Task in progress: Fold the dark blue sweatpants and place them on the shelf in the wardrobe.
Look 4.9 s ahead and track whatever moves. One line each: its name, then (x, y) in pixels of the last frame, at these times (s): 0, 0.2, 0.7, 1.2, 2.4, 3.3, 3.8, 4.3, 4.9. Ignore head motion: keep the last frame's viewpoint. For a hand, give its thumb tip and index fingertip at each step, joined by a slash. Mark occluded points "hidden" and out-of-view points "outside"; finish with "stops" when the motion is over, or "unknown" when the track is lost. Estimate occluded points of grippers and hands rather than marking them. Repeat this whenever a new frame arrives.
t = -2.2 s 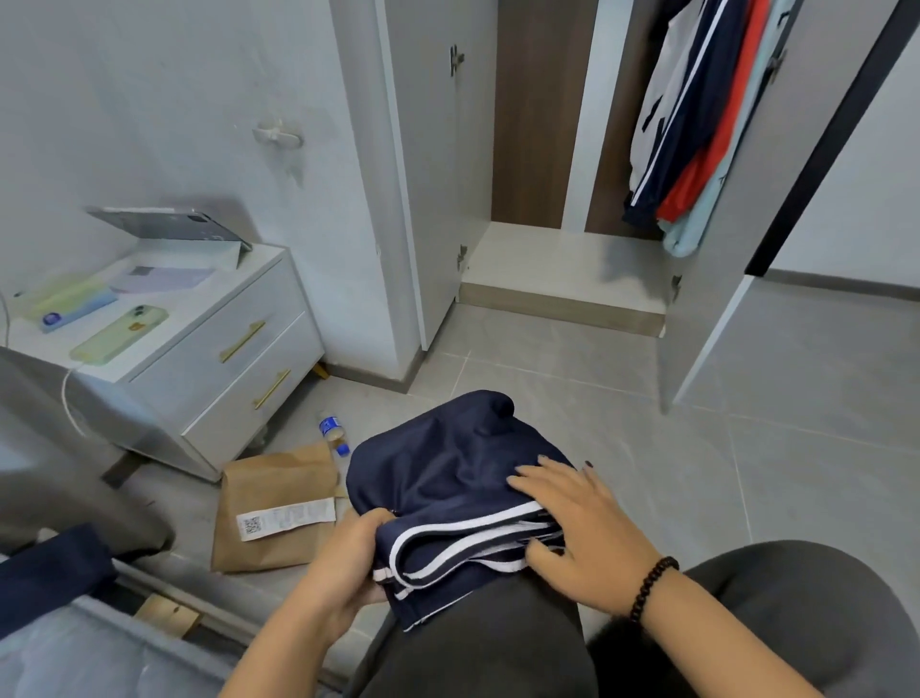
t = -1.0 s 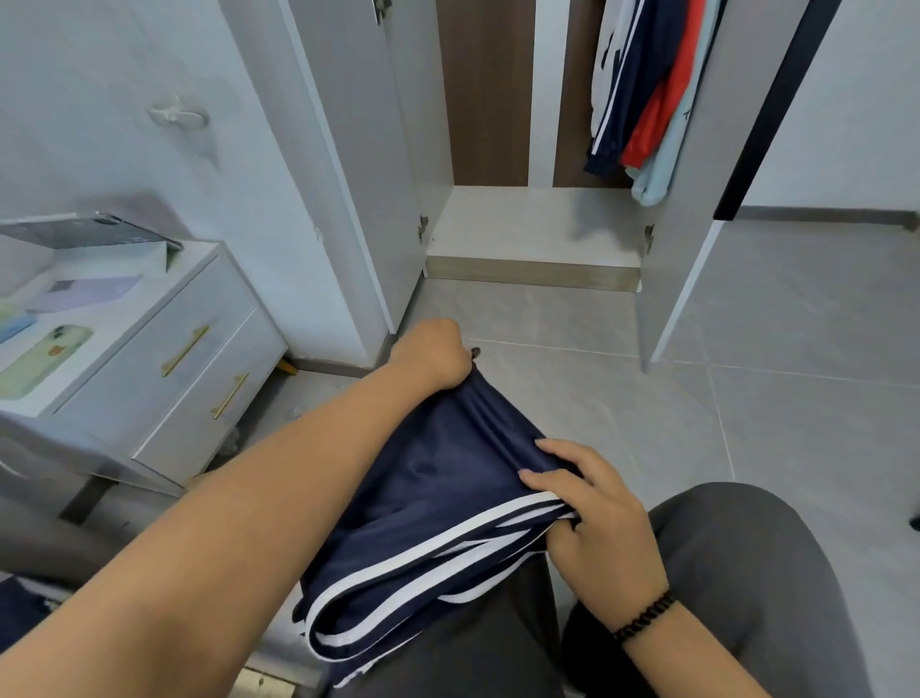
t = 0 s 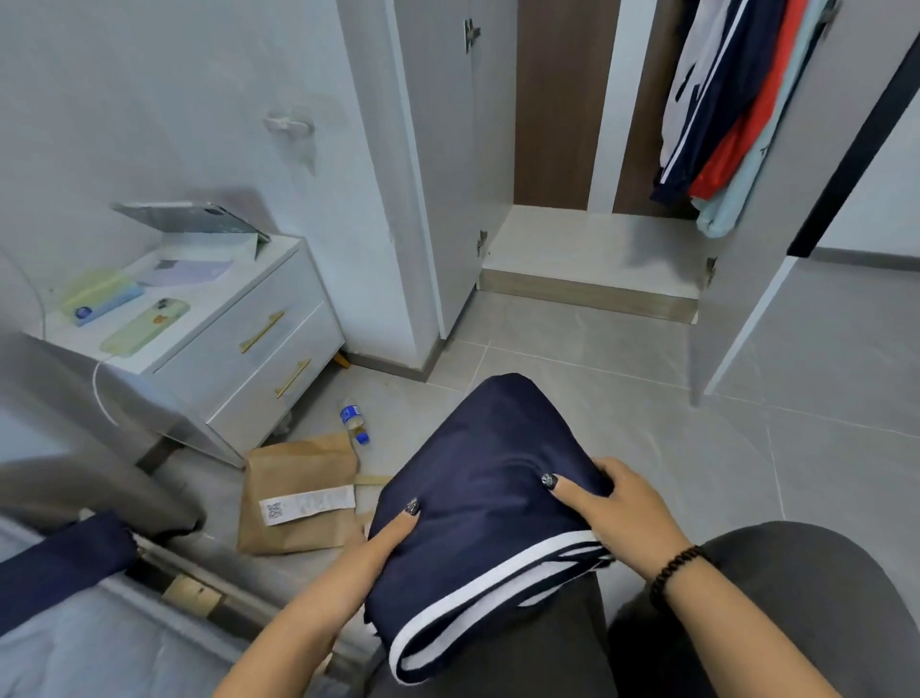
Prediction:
dark blue sweatpants with white stripes: (486, 518) (489, 516) (534, 503) (585, 424) outside outside outside outside outside
left hand: (423, 519)/(415, 511) (423, 560)/(433, 569) (453, 484)/(460, 499) (517, 411)/(517, 418) outside outside outside outside outside
right hand: (545, 477)/(565, 472) (552, 488)/(567, 491) (617, 520)/(605, 527) (665, 441)/(656, 441) outside outside outside outside outside

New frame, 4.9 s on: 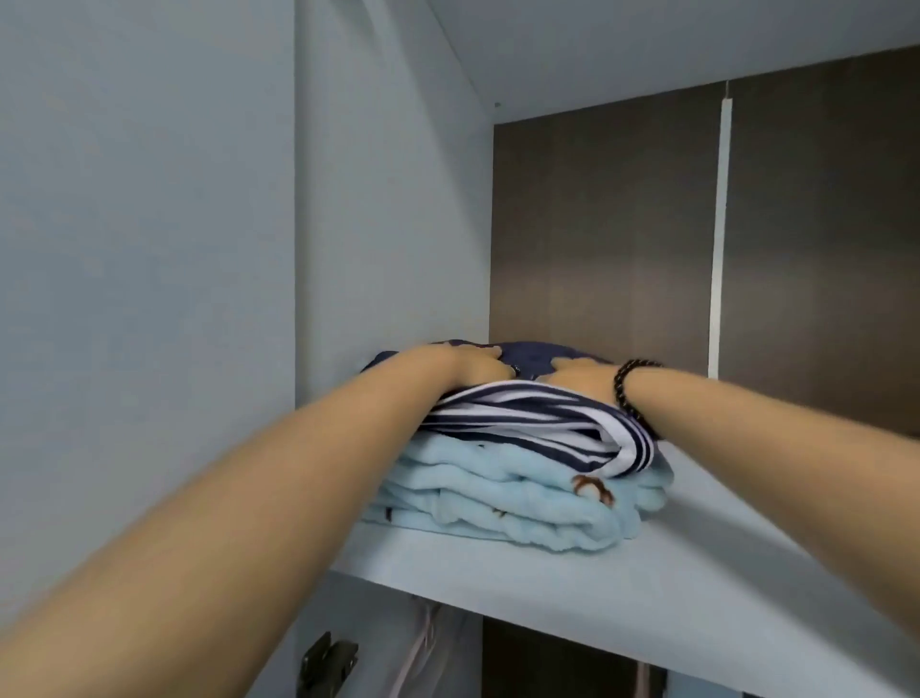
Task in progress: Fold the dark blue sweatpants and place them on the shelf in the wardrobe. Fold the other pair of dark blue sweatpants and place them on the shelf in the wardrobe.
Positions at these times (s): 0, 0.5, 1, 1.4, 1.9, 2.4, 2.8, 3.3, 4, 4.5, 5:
dark blue sweatpants with white stripes: (532, 403) (520, 406) (510, 390) stops
left hand: (515, 379)/(498, 357) (498, 384)/(493, 377) (506, 403)/(500, 454) outside unknown
right hand: (536, 372)/(532, 372) (532, 395)/(530, 378) (607, 439)/(592, 458) outside/(606, 612) unknown

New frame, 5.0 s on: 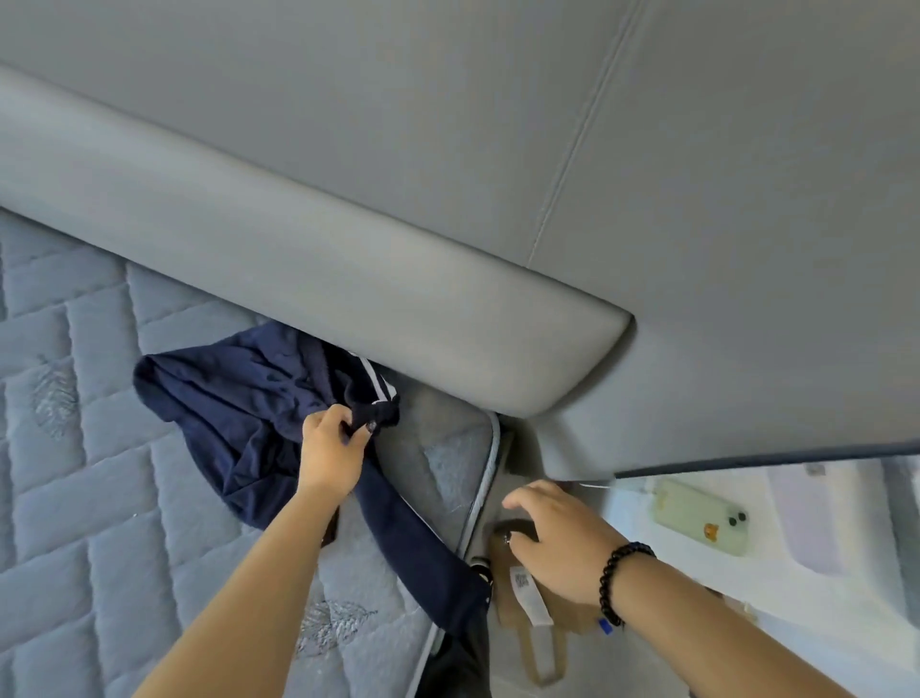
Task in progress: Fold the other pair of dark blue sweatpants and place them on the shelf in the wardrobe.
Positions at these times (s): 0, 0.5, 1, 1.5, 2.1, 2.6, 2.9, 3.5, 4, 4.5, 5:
dark blue sweatpants with white stripes: (273, 425) (292, 607) hidden hidden hidden hidden hidden hidden hidden hidden hidden
left hand: (364, 427)/(353, 431) (193, 595)/(180, 637) unknown
right hand: (506, 523)/(495, 494) outside unknown

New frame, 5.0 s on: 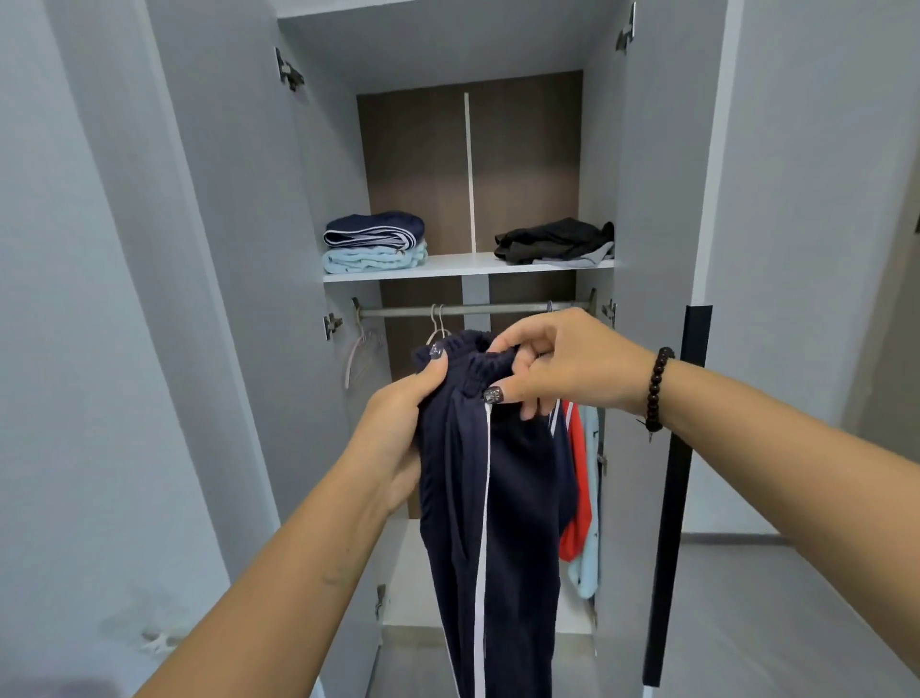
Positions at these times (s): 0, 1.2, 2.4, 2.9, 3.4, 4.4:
dark blue sweatpants with white stripes: (492, 518) (489, 576) outside outside outside outside
left hand: (451, 359)/(479, 370) (423, 443)/(424, 460) outside outside outside outside
right hand: (492, 397)/(484, 361) (489, 432)/(495, 392) outside outside outside outside

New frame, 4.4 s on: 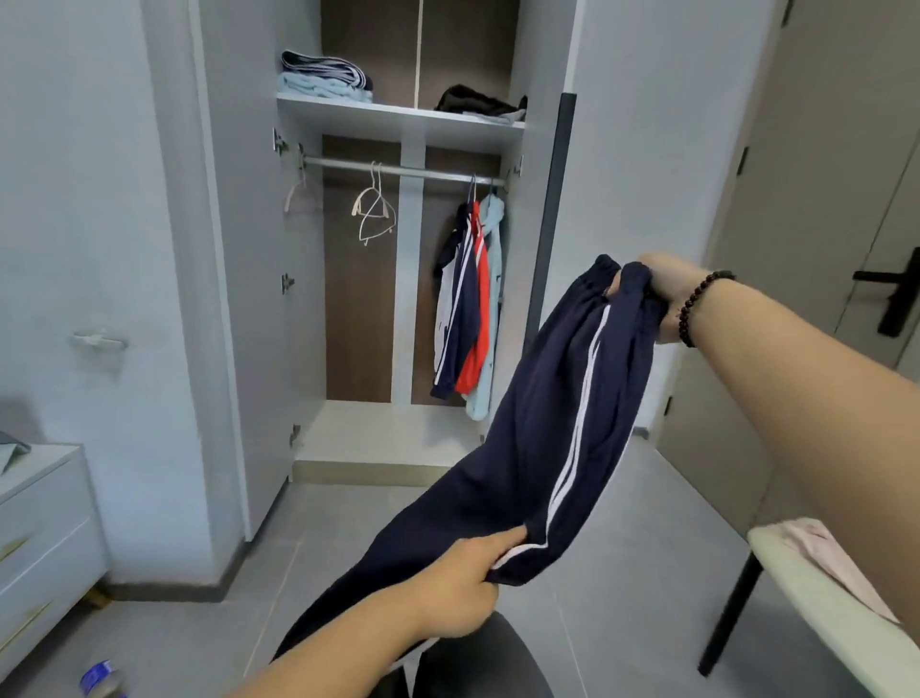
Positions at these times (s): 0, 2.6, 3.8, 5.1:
dark blue sweatpants with white stripes: (525, 461) (268, 383) (454, 371) (335, 611)
left hand: (479, 583)/(555, 532) (233, 484)/(226, 506) (408, 562)/(418, 556) (273, 641)/(276, 671)

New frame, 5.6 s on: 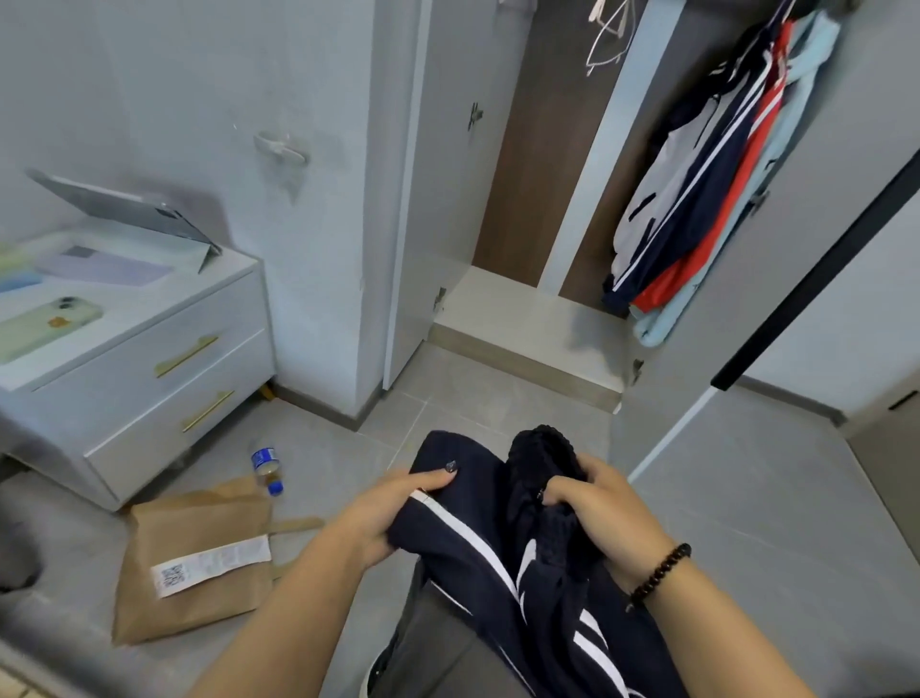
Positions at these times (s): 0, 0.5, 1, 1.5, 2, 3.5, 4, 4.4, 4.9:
dark blue sweatpants with white stripes: (525, 561) (692, 611) outside outside outside (665, 620) (588, 369) (671, 534) (655, 697)
left hand: (463, 483)/(466, 488) (678, 510)/(675, 552) (619, 564)/(607, 599) (620, 559)/(637, 613) (624, 586)/(640, 643) (660, 570)/(627, 482) (534, 226)/(505, 168) (701, 518)/(660, 388) (644, 696)/(616, 604)
right hand: (544, 503)/(540, 492) (714, 521)/(717, 486) (673, 635)/(685, 578) outside/(660, 616) (685, 696)/(683, 645) (765, 544)/(683, 483) (743, 144)/(893, 123) outside outside

